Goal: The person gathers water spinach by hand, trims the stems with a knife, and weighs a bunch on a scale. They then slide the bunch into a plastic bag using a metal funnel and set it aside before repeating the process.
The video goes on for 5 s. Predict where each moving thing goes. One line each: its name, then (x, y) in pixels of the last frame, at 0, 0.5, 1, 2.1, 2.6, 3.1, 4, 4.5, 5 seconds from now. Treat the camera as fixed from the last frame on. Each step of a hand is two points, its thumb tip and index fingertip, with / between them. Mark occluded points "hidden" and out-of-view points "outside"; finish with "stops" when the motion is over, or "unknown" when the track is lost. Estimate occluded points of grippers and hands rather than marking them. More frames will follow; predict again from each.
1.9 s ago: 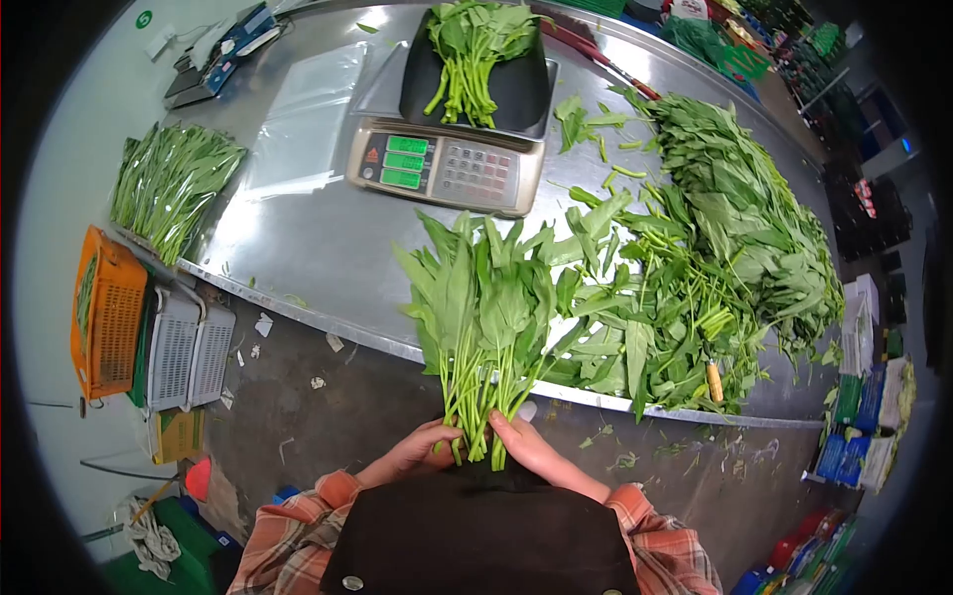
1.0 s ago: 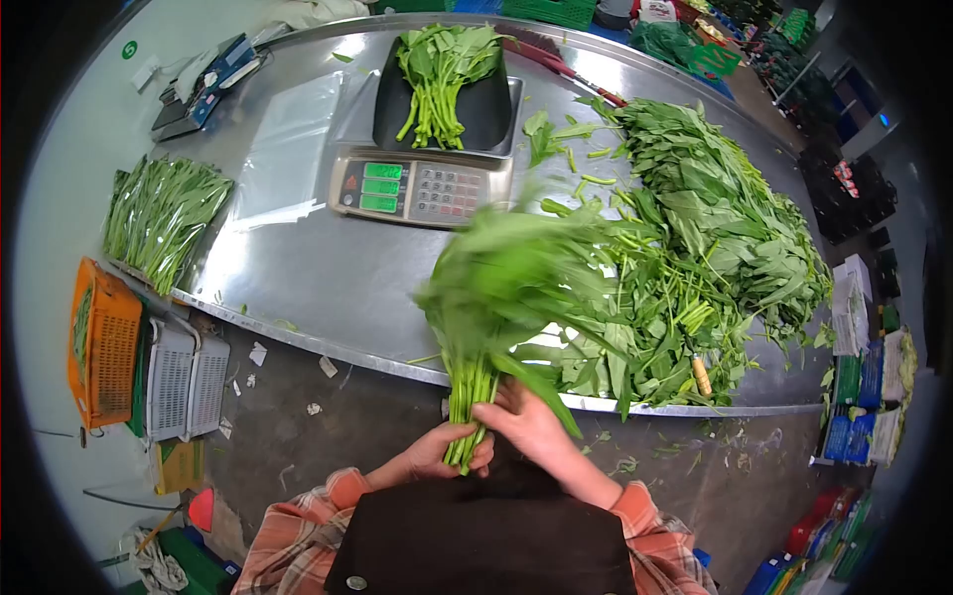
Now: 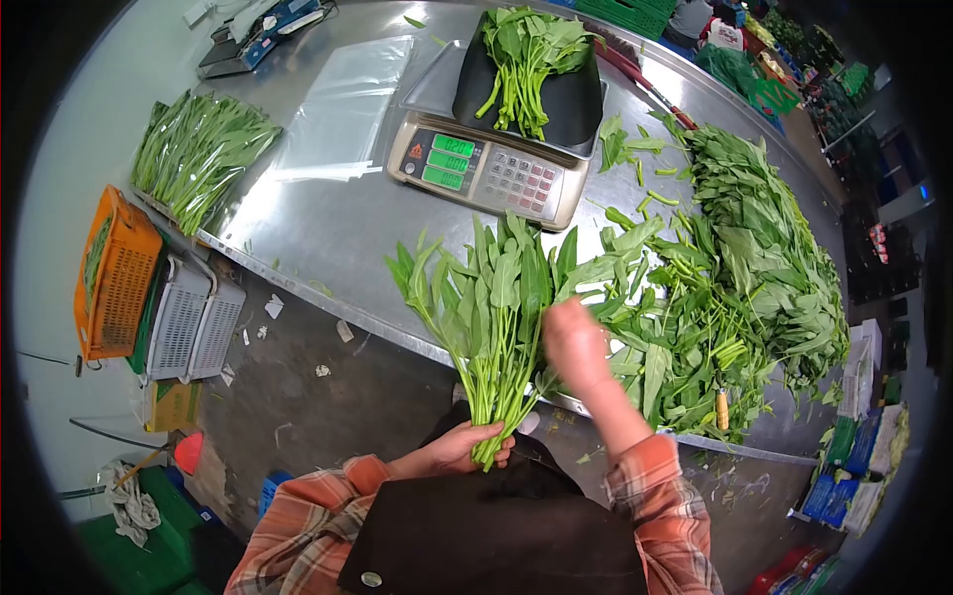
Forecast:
bunch of water spinach: (494, 330) (500, 326) (493, 330) (521, 336) (520, 342) (529, 344) (534, 340) (518, 342) (512, 347)
right hand: (552, 320)/(556, 319) (553, 325)/(571, 306) (483, 250)/(488, 239) (523, 408)/(505, 413) (550, 419)/(541, 434) (537, 429)/(543, 428) (504, 454)/(503, 448) (507, 474)/(507, 470) (513, 406)/(515, 414)

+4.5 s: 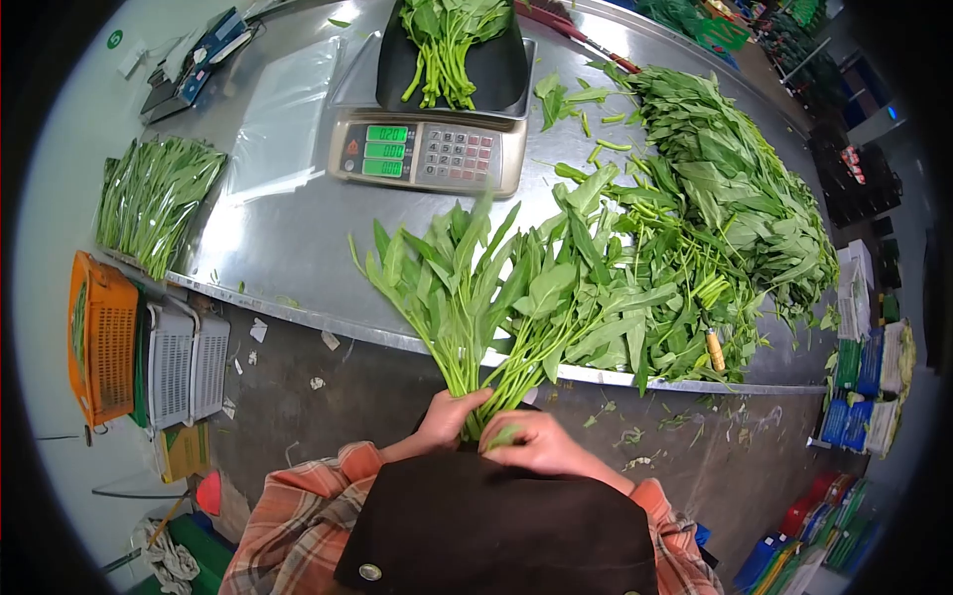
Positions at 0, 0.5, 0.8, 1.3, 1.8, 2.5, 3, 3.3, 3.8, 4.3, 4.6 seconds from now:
bunch of water spinach: (479, 315) (476, 322) (469, 321) (464, 317) (483, 310) (461, 308) (468, 319) (481, 316) (554, 273) (447, 304) (440, 301)
left hand: (484, 394)/(492, 391) (478, 402)/(486, 398) (487, 393)/(496, 393) (483, 390)/(502, 398) (491, 437)/(500, 411) (445, 392)/(461, 390) (454, 397)/(471, 394) (503, 416)/(516, 413) (521, 427)/(501, 373) (457, 391)/(484, 387) (471, 399)/(485, 399)
right hand: (490, 453)/(489, 449) (488, 382)/(492, 389) (494, 426)/(489, 413) (484, 461)/(475, 449) (455, 477)/(445, 470) (419, 320)/(408, 309) (600, 183)/(615, 159) (515, 397)/(506, 406) (488, 353)/(498, 350) (499, 387)/(507, 387) (428, 366)/(430, 346)

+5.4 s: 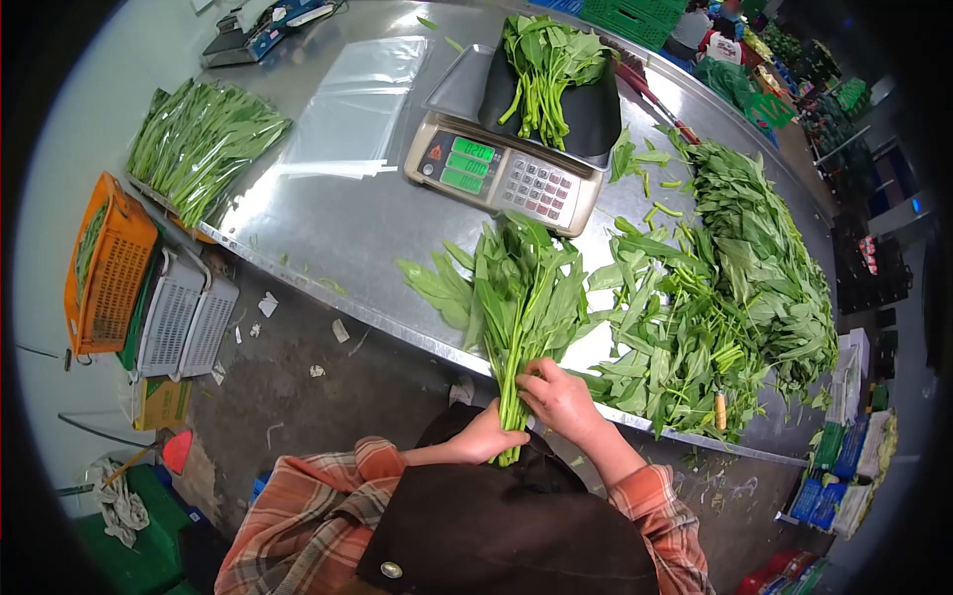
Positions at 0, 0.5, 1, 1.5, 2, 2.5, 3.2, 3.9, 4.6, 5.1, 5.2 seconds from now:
bunch of water spinach: (518, 324) (523, 317) (522, 327) (508, 338) (509, 331) (497, 322) outside (551, 71) stops
left hand: (520, 427)/(522, 394) (503, 428)/(491, 386) (513, 423)/(510, 405) (477, 400)/(504, 404) (456, 412)/(466, 408) (490, 454)/(497, 451) (453, 401)/(462, 388) (467, 392)/(477, 382) (605, 387)/(602, 381) (650, 370)/(637, 368) (654, 366)/(642, 366)
right hand: (526, 399)/(526, 383) (565, 342)/(572, 325) (695, 281)/(721, 250) (512, 412)/(500, 410) (508, 406)/(499, 395) (479, 416)/(485, 408) (588, 45)/(596, 48) (540, 318)/(533, 287) (771, 348)/(774, 347) (824, 334)/(827, 330) (829, 331)/(831, 326)

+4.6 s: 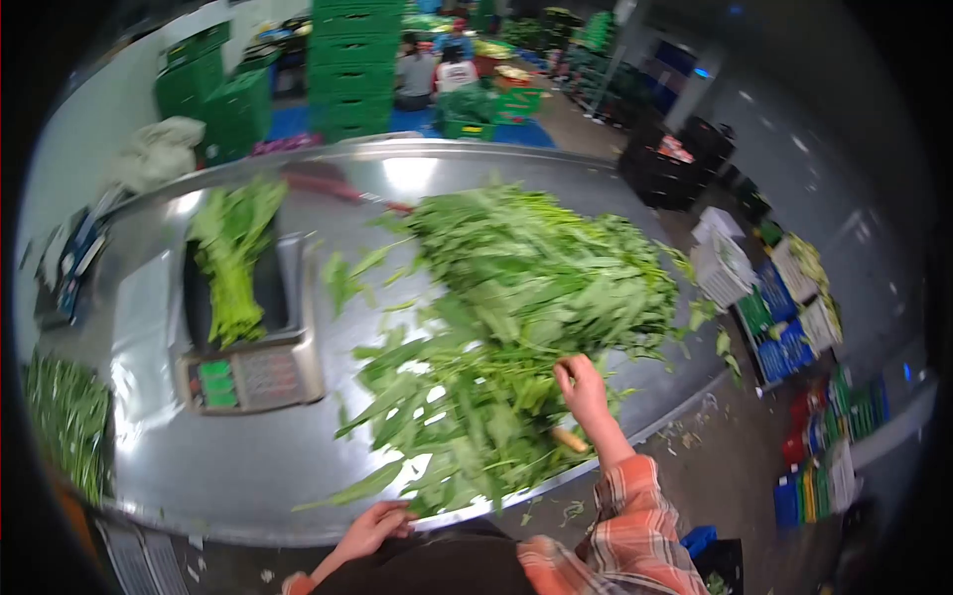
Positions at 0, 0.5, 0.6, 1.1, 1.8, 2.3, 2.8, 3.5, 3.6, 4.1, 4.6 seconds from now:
single water spinach stalk: hidden (629, 276) (630, 268) (624, 267) (428, 350) (289, 441) (158, 424) (115, 339) (99, 265) (210, 266) (203, 277)
left hand: (399, 515)/(405, 505) (441, 472)/(438, 470) (443, 466)/(441, 466) (445, 466)/(443, 466) (452, 374)/(454, 364) (314, 463)/(319, 456) (138, 423)/(145, 420) (106, 354)/(113, 344) (93, 291)/(102, 280) (211, 265)/(198, 255) (217, 265)/(210, 243)
right hand: (559, 369)/(563, 364) (647, 276)/(647, 271) (649, 271)/(648, 265) (650, 274)/(646, 267) (491, 383)/(495, 369) (339, 455)/(339, 455) (305, 504)/(310, 484) (331, 393)/(327, 404) (368, 405)/(375, 395) (234, 312)/(233, 297) (253, 432)/(255, 441)

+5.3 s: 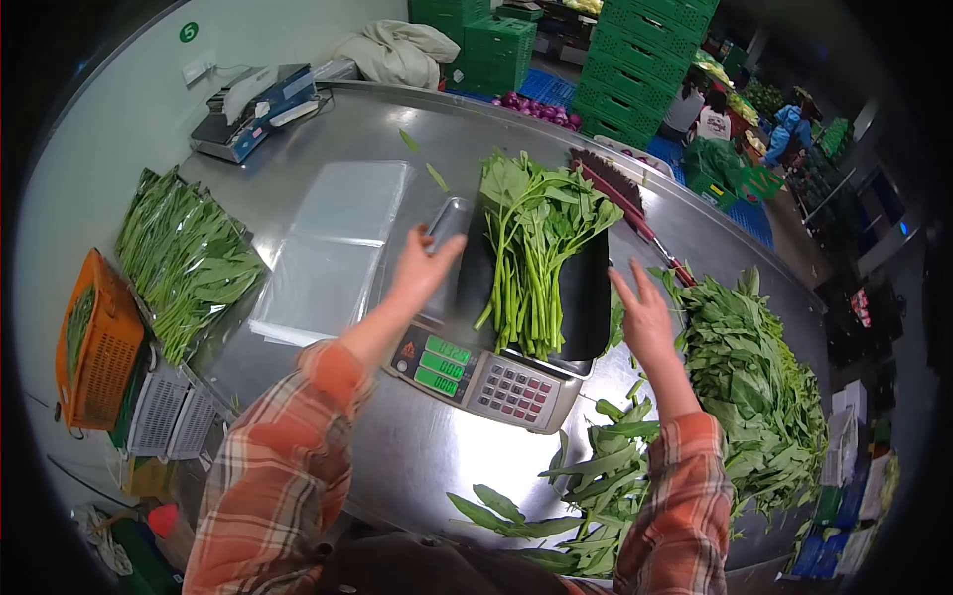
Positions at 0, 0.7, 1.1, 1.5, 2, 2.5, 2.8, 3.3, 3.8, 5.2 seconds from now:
bunch of water spinach: (532, 250) (408, 443) (411, 452) (418, 446) (433, 452) (432, 451) (388, 443) (379, 478) (322, 476) (341, 452)
black flexible funnel sheet: (536, 280) (381, 442) (374, 448) (387, 452) (396, 462) (381, 457) (369, 453) (350, 479) (331, 472) (344, 453)
clear plastic bag: (334, 250) (334, 250) (334, 250) (334, 250) (334, 250) (334, 250) (334, 250) (334, 250) (334, 250) (321, 295)
left hand: (454, 238)/(425, 231) (331, 392)/(335, 380) (339, 427)/(349, 413) (322, 438)/(332, 419) (355, 432)/(367, 401) (346, 468)/(351, 413) (363, 523)/(371, 511) (345, 480)/(351, 468) (307, 508)/(312, 497) (324, 366)/(328, 364)
right hand: (633, 314)/(618, 275) (340, 508)/(335, 493) (328, 502)/(331, 493) (324, 504)/(335, 499) (326, 509)/(336, 504) (377, 496)/(378, 439) (405, 478)/(403, 423) (414, 430)/(413, 420) (348, 470)/(372, 460) (335, 508)/(389, 466)

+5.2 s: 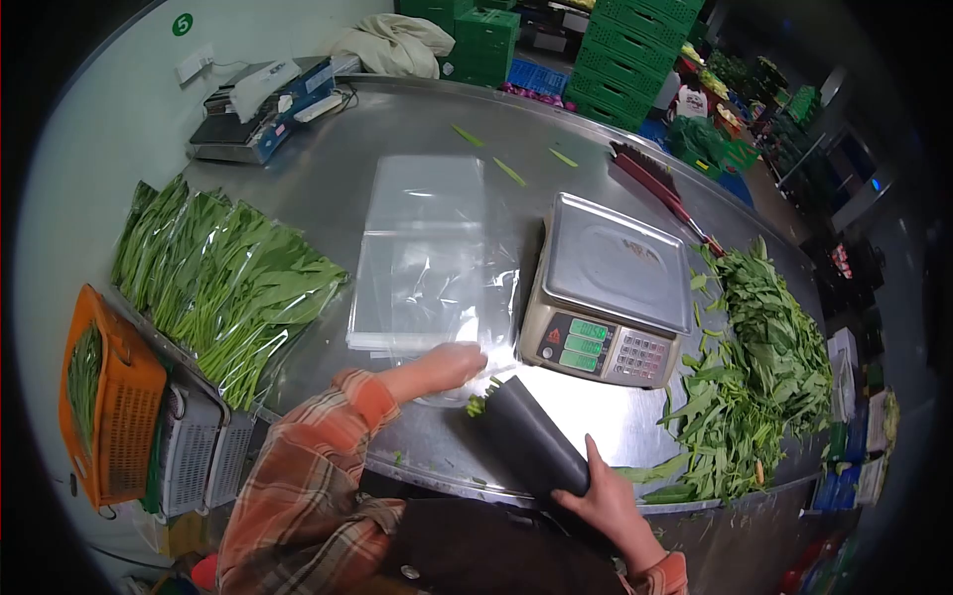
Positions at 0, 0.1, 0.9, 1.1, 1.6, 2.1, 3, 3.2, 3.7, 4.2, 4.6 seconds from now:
bunch of water spinach: (536, 446) (539, 437) (471, 454) (479, 454) (601, 440) (575, 406) (574, 372) (559, 397) (547, 391) (541, 415) (529, 425)
black flexible funnel sheet: (539, 446) (542, 437) (457, 434) (462, 435) (566, 459) (533, 455) (512, 397) (496, 414) (506, 419) (521, 433) (524, 421)
clear plastic bag: (435, 305) (448, 321) (449, 387) (458, 411) (593, 446) (562, 431) (556, 381) (542, 408) (537, 395) (530, 416) (524, 421)
clear plastic bag: (435, 297) (448, 313) hidden hidden hidden hidden (405, 180) (410, 238) (397, 277) stops
left hand: (473, 370)/(475, 366) (495, 361)/(495, 359) (418, 468)/(414, 459) (421, 464)/(413, 447) (516, 441)/(523, 361) (529, 417)/(496, 284) (353, 224)/(366, 197) (388, 317)/(411, 291) (514, 446)/(500, 359) (528, 445)/(518, 371) (524, 464)/(489, 340)
right hand: (557, 499)/(595, 439) (559, 482)/(600, 420) (522, 472)/(525, 466) (535, 447)/(542, 449) (711, 358)/(707, 382) (640, 404)/(636, 384) (637, 457)/(618, 448) (626, 492)/(605, 483) (712, 509)/(721, 484) (644, 395)/(634, 377) (699, 329)/(690, 300)

